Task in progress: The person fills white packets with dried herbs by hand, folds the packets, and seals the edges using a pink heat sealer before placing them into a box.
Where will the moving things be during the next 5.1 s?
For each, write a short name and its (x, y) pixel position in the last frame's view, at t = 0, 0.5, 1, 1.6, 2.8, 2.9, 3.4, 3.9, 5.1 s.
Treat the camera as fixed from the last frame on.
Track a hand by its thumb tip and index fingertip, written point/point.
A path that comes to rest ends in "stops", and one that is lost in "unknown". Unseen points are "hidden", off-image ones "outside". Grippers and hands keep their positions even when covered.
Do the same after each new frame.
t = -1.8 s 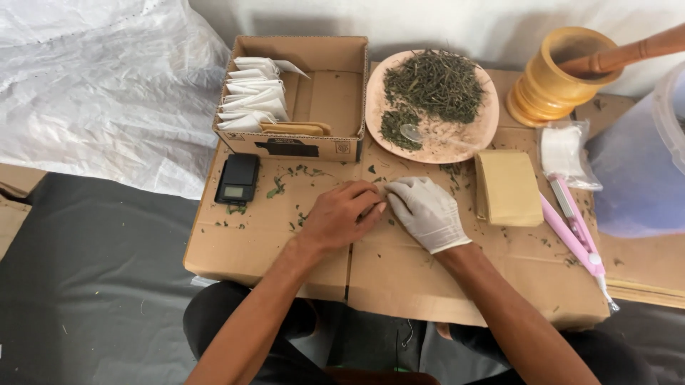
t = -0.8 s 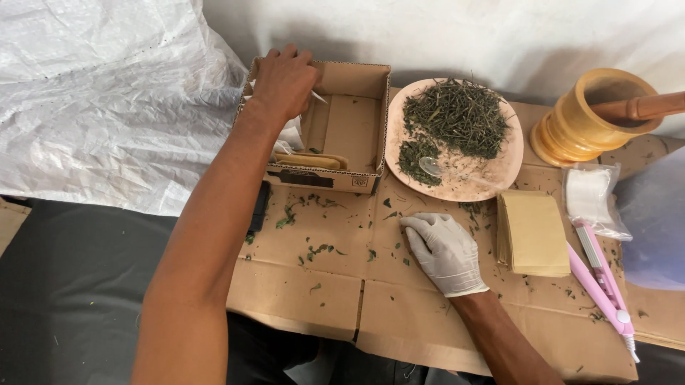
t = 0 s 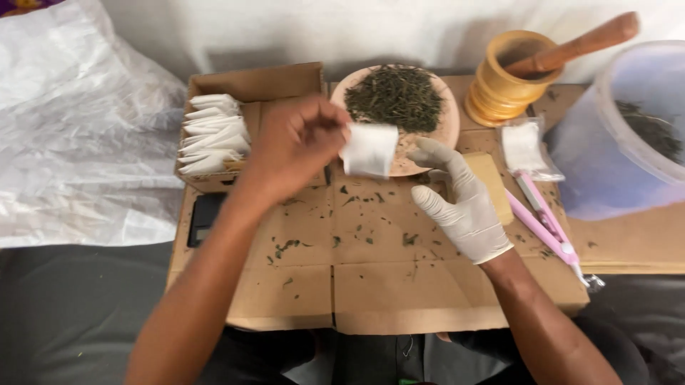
white herb packet: (369, 150) (424, 209) (384, 205) (385, 210) (416, 246) (415, 247) (389, 235) (369, 223) (372, 219)
pink heat sealer: (543, 219) (543, 219) (541, 213) (594, 215) (443, 236) (441, 237) (414, 227) (391, 217) (397, 213)
left hand: (333, 136)/(348, 128) (425, 224)/(419, 201) (375, 214)/(377, 211) (373, 221)/(378, 210) (410, 245)/(413, 241) (411, 245)/(412, 240) (392, 234)/(392, 205) (369, 218)/(367, 197) (376, 220)/(372, 194)
right hand: (407, 187)/(419, 144) (432, 197)/(433, 193) (533, 219)/(564, 229) (581, 233)/(604, 210) (437, 253)/(440, 224) (436, 254)/(436, 225) (409, 245)/(410, 219) (393, 234)/(392, 206) (396, 226)/(396, 201)

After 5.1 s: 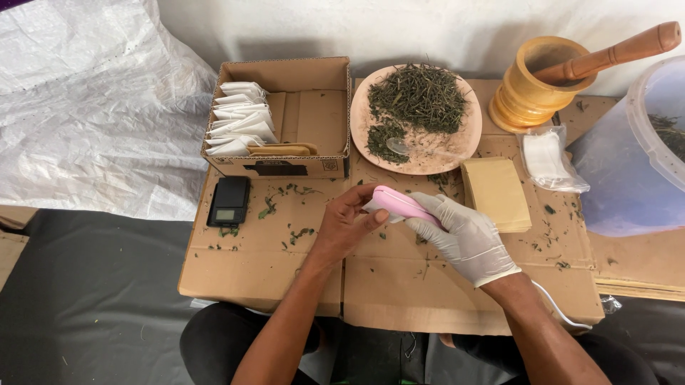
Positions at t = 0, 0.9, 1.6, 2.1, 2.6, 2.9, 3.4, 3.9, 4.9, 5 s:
white herb packet: (385, 212) (387, 212) (386, 211) (387, 211) (387, 215) (388, 215) (388, 197) stops
pink heat sealer: (410, 209) (411, 206) (410, 206) (411, 206) (409, 207) (412, 201) (416, 189) stops
left hand: (389, 213)/(387, 187) (390, 210)/(388, 204) (389, 208)/(388, 203) (389, 209)/(390, 204) (392, 211)/(391, 201) (385, 207)/(390, 206) (402, 205)/(398, 191) (399, 197)/(401, 187) (398, 199)/(401, 194) (397, 199)/(400, 195)
right hand: (408, 221)/(410, 196) (409, 219)/(412, 193) (407, 219)/(410, 193) (409, 220)/(410, 194) (410, 219)/(412, 195) (407, 214)/(412, 190) (411, 203)/(414, 176) stops

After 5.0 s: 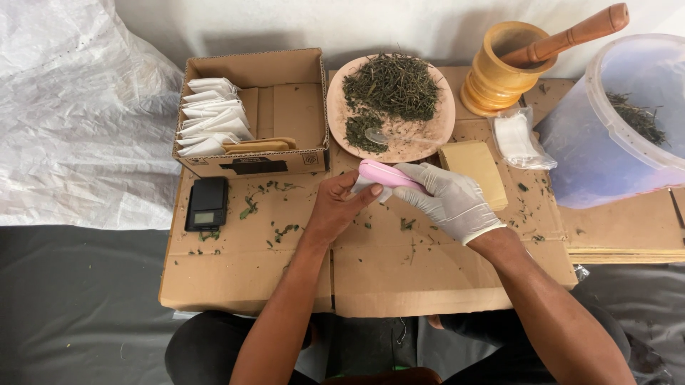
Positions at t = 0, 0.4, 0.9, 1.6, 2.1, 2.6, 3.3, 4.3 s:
white herb packet: (372, 187) (373, 187) (378, 191) (381, 184) (379, 182) (377, 182) (375, 181) (394, 191)
pink heat sealer: (398, 178) (398, 178) (404, 182) (474, 159) (544, 173) (532, 193) hidden (550, 200)
brown paper pouch: (475, 172) (475, 172) (475, 172) (475, 172) (475, 172) (475, 172) (475, 172) (468, 146)
left hand: (380, 188)/(382, 184) (381, 188)/(384, 181) (387, 190)/(389, 184) (383, 191)/(385, 178) (378, 191)/(382, 177) (379, 189)/(380, 180) (378, 190)/(379, 181) (398, 202)/(399, 190)
right hand: (394, 191)/(396, 166) (394, 193)/(395, 169) (395, 195)/(396, 168) (460, 177)/(471, 145) (526, 183)/(540, 164) (509, 206)/(529, 182) (479, 215)/(473, 188) (510, 140)/(503, 133)

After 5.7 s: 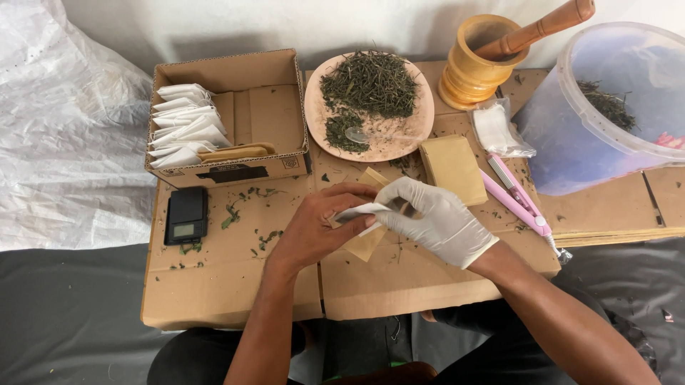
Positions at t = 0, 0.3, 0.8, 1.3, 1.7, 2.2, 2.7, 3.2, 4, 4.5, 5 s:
white herb packet: (362, 212) (397, 188) (394, 200) (375, 237) (377, 230) (378, 245) (390, 245) (391, 253) hidden hidden (414, 197)
brown paper pouch: (364, 216) (343, 209) (354, 218) (347, 224) (350, 207) (349, 226) (352, 218) (373, 232) (379, 237) (379, 236) (366, 216)
left hand: (380, 220)/(381, 213) (350, 210)/(353, 199) (334, 208)/(338, 149) (339, 213)/(360, 177) (373, 208)/(351, 216) (356, 210)/(353, 221) (377, 231)/(355, 223) (390, 251)/(399, 190) (391, 259)/(407, 196) (389, 253)/(399, 193) (389, 239)/(370, 170)
right hand: (378, 220)/(378, 202) (410, 180)/(407, 145) (400, 201)/(387, 200) (366, 223)/(368, 218) (365, 215)/(375, 214) (358, 224)/(373, 226) (368, 215)/(381, 224) (394, 229)/(384, 218) (385, 238)/(398, 239) (392, 235)/(398, 228) (422, 196)/(421, 185)

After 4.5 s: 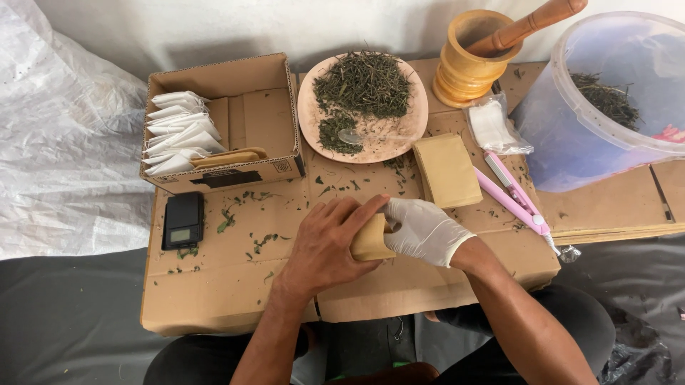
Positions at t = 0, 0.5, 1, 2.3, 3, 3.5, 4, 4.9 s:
white herb packet: hidden (402, 198) (389, 197) (372, 192) (366, 199) (359, 209) hidden hidden
brown paper pouch: (370, 238) (355, 219) (364, 222) (359, 213) (355, 213) (350, 215) stops
left hand: (380, 256)/(387, 195) (379, 241)/(357, 173) (390, 254)/(365, 173) (390, 229)/(352, 163) (384, 219)/(347, 177) (370, 216)/(348, 190) (359, 217)/(345, 196) (361, 215)/(343, 194)
right hand: (384, 236)/(391, 229) (411, 198)/(410, 186) (391, 195)/(388, 184) (375, 201)/(375, 160) (374, 201)/(370, 193) (363, 217)/(354, 207) (346, 227)/(342, 217) (349, 230)/(342, 214)

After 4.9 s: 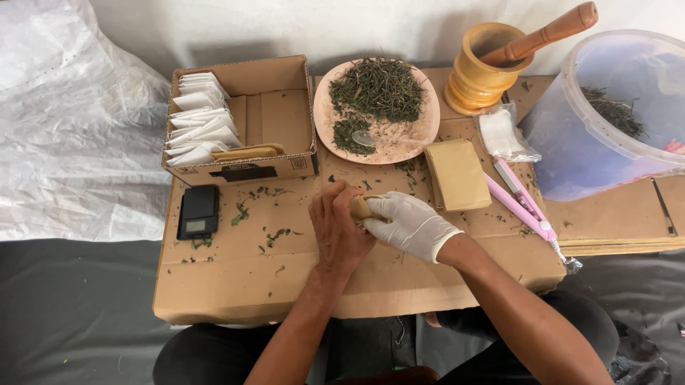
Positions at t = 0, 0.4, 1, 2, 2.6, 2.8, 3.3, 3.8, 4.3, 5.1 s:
brown paper pouch: (361, 209) (361, 209) (380, 195) (390, 190) (394, 198) (404, 192) (398, 203) (400, 209) (385, 192) (381, 224)
left hand: (374, 212)/(360, 190) (378, 209)/(356, 195) (380, 207)/(378, 181) (369, 204)/(370, 186) (373, 207)/(380, 187) (381, 210)/(386, 186) (366, 204)/(397, 195) (384, 217)/(403, 187) (371, 203)/(371, 165) (364, 197)/(366, 191)
right hand: (362, 227)/(355, 211) (353, 226)/(352, 209) (390, 205)/(389, 193) (414, 185)/(411, 165) (407, 215)/(409, 204) (412, 210)/(423, 203) (401, 220)/(397, 190) (397, 236)/(392, 171) (450, 167)/(419, 178) (388, 190)/(387, 189)

